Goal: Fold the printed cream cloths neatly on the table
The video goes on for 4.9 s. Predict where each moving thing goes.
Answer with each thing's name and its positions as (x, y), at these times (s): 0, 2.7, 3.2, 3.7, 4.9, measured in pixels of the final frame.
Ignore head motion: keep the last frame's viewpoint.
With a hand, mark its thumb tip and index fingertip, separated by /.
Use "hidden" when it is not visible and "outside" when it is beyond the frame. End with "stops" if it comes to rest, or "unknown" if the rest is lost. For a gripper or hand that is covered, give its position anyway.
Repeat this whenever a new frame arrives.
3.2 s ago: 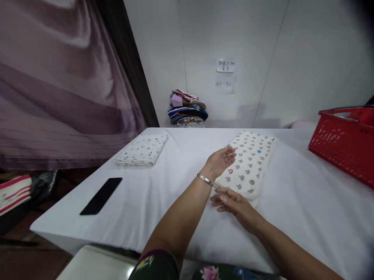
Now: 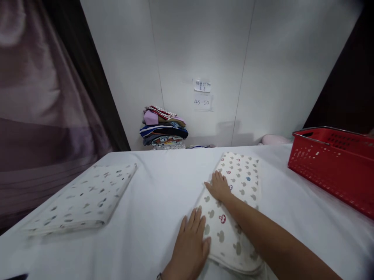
right hand: (206, 181)/(214, 172) (234, 174)/(239, 169) (227, 219)/(229, 199) outside/(240, 256) (267, 279)/(247, 263)

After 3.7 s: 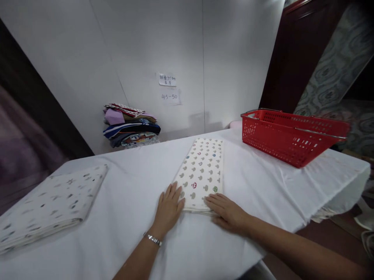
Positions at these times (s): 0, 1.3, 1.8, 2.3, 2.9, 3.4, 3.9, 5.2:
left hand: (182, 199)/(182, 188) (199, 214)/(208, 199) (203, 209)/(208, 205) (202, 216)/(207, 211) (205, 218)/(207, 215) (202, 220)/(204, 210) (198, 215)/(201, 209) (198, 209)/(202, 209)
right hand: (214, 221)/(205, 203) (221, 209)/(207, 203) (222, 204)/(212, 195) (219, 208)/(212, 210) (219, 215)/(211, 212) (223, 216)/(212, 212) (225, 212)/(217, 207) (214, 208)/(209, 209)

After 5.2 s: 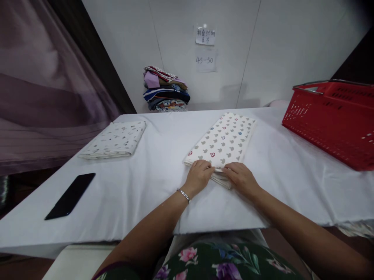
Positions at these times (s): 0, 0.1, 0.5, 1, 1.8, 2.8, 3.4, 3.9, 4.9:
left hand: (211, 171)/(215, 172) (211, 171)/(214, 174) (211, 173)/(211, 178) (214, 177)/(212, 178) (217, 177)/(215, 179) (186, 163)/(189, 165) (182, 161)/(184, 164) (183, 164)/(184, 166) (182, 165)/(185, 164)
right hand: (226, 175)/(221, 174) (226, 174)/(221, 174) (223, 178)/(221, 180) stops

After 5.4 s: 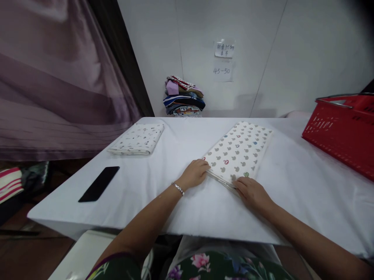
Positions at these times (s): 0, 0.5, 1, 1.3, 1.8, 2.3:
left hand: (204, 172)/(211, 170) (209, 170)/(212, 173) (209, 172)/(212, 173) (208, 172)/(211, 173) (198, 168)/(212, 167) (200, 166)/(210, 167)

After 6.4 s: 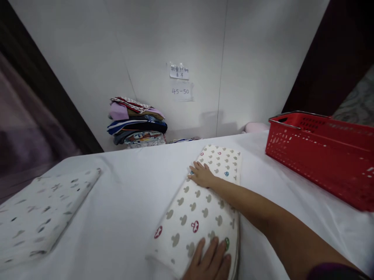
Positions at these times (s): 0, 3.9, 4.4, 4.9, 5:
right hand: (188, 178)/(189, 169) (224, 161)/(227, 155) (213, 161)/(218, 154) (195, 167)/(198, 161) (192, 180)/(194, 171)

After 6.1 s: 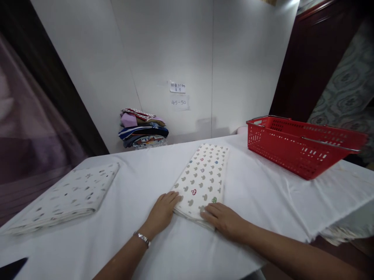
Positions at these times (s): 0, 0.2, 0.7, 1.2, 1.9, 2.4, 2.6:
cream mushroom-print cloth: (204, 177) (204, 177) (205, 176) (207, 176) (203, 182) (203, 187) (204, 196)
left hand: (166, 209)/(181, 198) (168, 208)/(181, 198) (169, 209)/(173, 197) (168, 209)/(175, 201) (160, 212)/(172, 199) (164, 216)/(174, 210) (164, 232)/(174, 224)
right hand: (211, 222)/(202, 217) (210, 219)/(201, 213) (219, 220)/(205, 213) (218, 222)/(206, 216) (220, 228)/(208, 222) (222, 233)/(214, 232) (230, 246)/(220, 246)

